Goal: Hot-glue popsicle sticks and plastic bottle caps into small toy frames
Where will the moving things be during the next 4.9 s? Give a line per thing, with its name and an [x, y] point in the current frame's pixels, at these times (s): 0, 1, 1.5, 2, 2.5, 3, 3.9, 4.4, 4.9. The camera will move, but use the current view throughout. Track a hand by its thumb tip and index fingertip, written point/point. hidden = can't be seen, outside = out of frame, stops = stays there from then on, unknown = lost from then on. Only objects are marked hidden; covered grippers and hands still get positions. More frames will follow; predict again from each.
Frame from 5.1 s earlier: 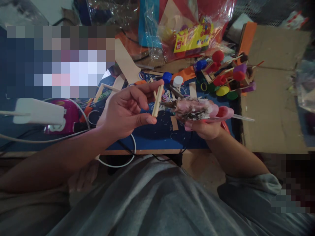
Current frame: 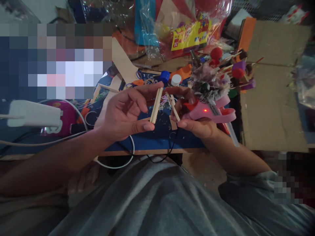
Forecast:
pink hot glue gun: [207, 100] [203, 100] [206, 101] [207, 105] [206, 106] [205, 104] [204, 103] [201, 103] [198, 103]
flat panel of glued popsicle sticks: [157, 106] [161, 114] [163, 117] [162, 108] stops
single short popsicle stick: [173, 108] [171, 113] [172, 110] [170, 108] [169, 108] [167, 108] stops
left hand: [157, 140]/[139, 115] [156, 139]/[147, 121] [158, 142]/[148, 121] [158, 135]/[151, 118] [163, 137]/[151, 118] [164, 130]/[153, 119] [166, 134]/[159, 115] [164, 137]/[160, 116] [162, 131]/[167, 117]
right hand: [174, 126]/[172, 103] [167, 130]/[170, 108] [166, 130]/[167, 95] [164, 127]/[160, 90] [161, 129]/[160, 93] [160, 130]/[162, 93] [158, 126]/[156, 102] unknown

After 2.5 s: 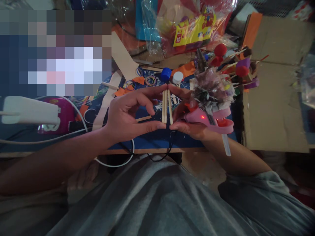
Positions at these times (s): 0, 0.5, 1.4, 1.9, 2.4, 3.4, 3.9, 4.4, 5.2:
pink hot glue gun: [210, 105] [208, 103] [207, 101] [203, 102] [201, 102] [197, 101] [201, 101] [196, 101] [196, 102]
flat panel of glued popsicle sticks: [164, 107] [164, 107] [165, 107] [164, 108] [164, 107] [163, 108] [163, 109] [165, 114] [166, 115]
single short popsicle stick: [170, 107] [169, 107] [168, 107] [167, 108] [167, 107] [165, 108] [165, 109] [167, 114] [168, 115]
left hand: [164, 136]/[152, 116] [166, 130]/[154, 117] [168, 133]/[160, 114] [165, 136]/[161, 115] [163, 130]/[168, 115] [166, 126]/[165, 111] [165, 132]/[159, 99] [163, 130]/[163, 107] [170, 138]/[163, 112]
right hand: [162, 128]/[162, 90] [161, 129]/[163, 91] [159, 125]/[157, 100] unknown

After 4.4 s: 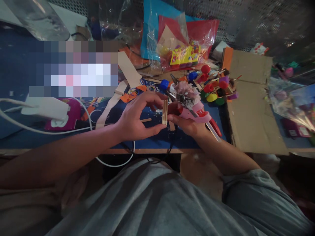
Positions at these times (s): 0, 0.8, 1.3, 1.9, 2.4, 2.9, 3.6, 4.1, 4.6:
flat panel of glued popsicle sticks: [165, 113] [166, 113] [166, 115] [166, 114] [169, 115] [168, 116] [170, 119] [166, 112] [166, 110]
single short popsicle stick: [167, 113] [168, 113] [168, 115] [168, 115] [170, 116] [170, 116] [171, 119] [168, 112] [168, 110]
left hand: [164, 128]/[164, 105] [169, 133]/[164, 110] [171, 135]/[161, 114] [170, 135]/[160, 116] [170, 139]/[161, 115] [170, 142]/[161, 117] [173, 141]/[158, 122] [170, 139]/[159, 117] [170, 135]/[156, 116]

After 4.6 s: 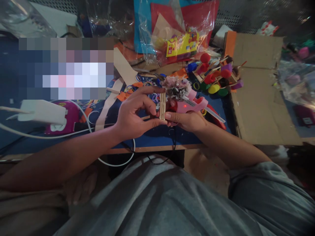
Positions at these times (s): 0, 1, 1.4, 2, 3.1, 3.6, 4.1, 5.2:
pink hot glue gun: [185, 98] [198, 80] [198, 78] [191, 81] [190, 79] [201, 72] [195, 71] [200, 75]
flat panel of glued popsicle sticks: [162, 106] [154, 83] [160, 118] [137, 105] [142, 105] stops
L-shaped popsicle stick frame: [112, 90] [112, 90] [112, 90] [112, 90] hidden hidden [112, 91] [161, 84]
left hand: [168, 133]/[153, 114] [158, 106]/[143, 87] [158, 122]/[162, 111] [138, 109]/[139, 96] [120, 96]/[121, 90] unknown
right hand: [159, 119]/[164, 116] [171, 96]/[179, 86] [171, 92]/[180, 89] [169, 95]/[169, 86] [169, 94]/[173, 87] [180, 78]/[182, 82] [178, 73]/[178, 80] [181, 81]/[183, 78]

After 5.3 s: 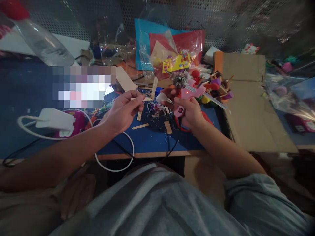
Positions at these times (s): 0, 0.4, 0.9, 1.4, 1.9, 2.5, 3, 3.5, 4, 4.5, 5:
pink hot glue gun: [188, 90] [176, 99] [174, 102] [176, 100] [175, 102] [177, 100] [176, 102] [176, 100] [180, 95] [186, 93] [189, 90]
L-shaped popsicle stick frame: [152, 98] [153, 104] [160, 111] [164, 110] [163, 114] [162, 111] [161, 118] [159, 115] [160, 115] [171, 116] [174, 115]
white plastic bottle cap: [161, 98] [155, 109] [156, 110] [155, 111] [154, 116] [153, 118] [154, 127] [153, 125] [154, 125] [146, 115] [143, 112]
left hand: [146, 98]/[141, 100] [148, 107]/[143, 104] [157, 116]/[150, 112] [158, 124]/[151, 105] [159, 118]/[152, 110] [159, 124]/[157, 115] [157, 132]/[160, 125] [157, 130]/[160, 123] [156, 134]/[161, 121] [145, 118]/[152, 110] [143, 115]/[148, 107]
right hand: [172, 97]/[174, 93] [161, 107]/[164, 104] [157, 114]/[158, 107] [160, 109]/[161, 107] [158, 112]/[160, 114] [156, 111]/[163, 107] [158, 119]/[164, 114] [158, 115]/[163, 111] [164, 103]/[169, 102] [172, 100]/[175, 100] [173, 99]/[177, 97]

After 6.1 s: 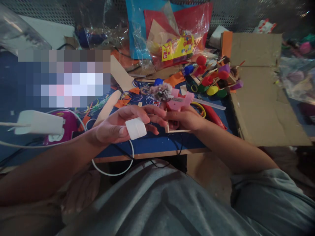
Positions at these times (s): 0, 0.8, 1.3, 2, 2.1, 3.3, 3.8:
pink hot glue gun: [174, 100] [197, 85] [194, 93] [191, 95] [194, 91] [186, 102] [186, 103]
L-shaped popsicle stick frame: [168, 130] [179, 116] [169, 120] [167, 117] [165, 107] [137, 77] [138, 79]
white plastic bottle cap: [136, 128] [151, 123] [156, 133] [156, 131] [153, 122] [141, 101] [142, 102]
left hand: [123, 131]/[140, 127] [153, 131]/[161, 121] [158, 143]/[165, 133] [158, 140]/[165, 129] [156, 130]/[162, 118] [145, 113]/[141, 93] [147, 114]/[143, 93]
right hand: [157, 113]/[161, 112] [173, 96]/[175, 91] [165, 105]/[167, 103] [166, 110]/[163, 106] [172, 102]/[169, 98] [172, 116]/[172, 111] [171, 118]/[169, 110]

